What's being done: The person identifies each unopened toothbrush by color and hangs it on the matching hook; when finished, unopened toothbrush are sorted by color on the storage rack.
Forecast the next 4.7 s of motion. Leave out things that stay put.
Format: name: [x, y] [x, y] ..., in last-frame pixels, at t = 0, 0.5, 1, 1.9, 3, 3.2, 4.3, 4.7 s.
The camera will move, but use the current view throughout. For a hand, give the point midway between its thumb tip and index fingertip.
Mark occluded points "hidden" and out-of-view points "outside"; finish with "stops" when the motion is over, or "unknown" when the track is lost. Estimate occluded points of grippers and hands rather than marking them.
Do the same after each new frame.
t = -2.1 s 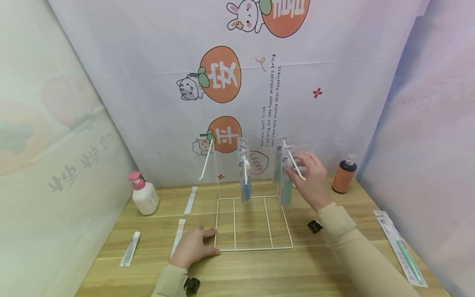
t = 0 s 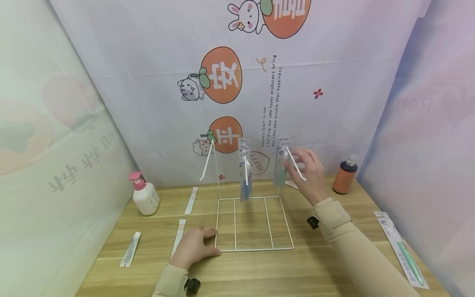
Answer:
packaged green toothbrush: [401, 249] [401, 249] [401, 249] [399, 249] [396, 242] [386, 233] [320, 217] [309, 213]
right hand: [293, 159] [318, 171] [372, 189] [389, 222] [388, 213] [380, 205] [326, 195] [314, 197]

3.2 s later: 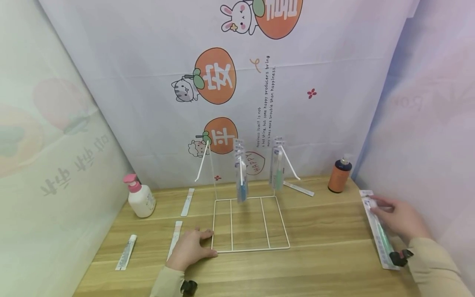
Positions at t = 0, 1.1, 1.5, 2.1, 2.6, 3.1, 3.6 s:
packaged green toothbrush: [379, 230] [312, 214] [301, 211] [289, 193] [279, 177] [278, 174] [277, 173]
right hand: [374, 202] [319, 193] [309, 196] [295, 179] [289, 166] [287, 162] [288, 162]

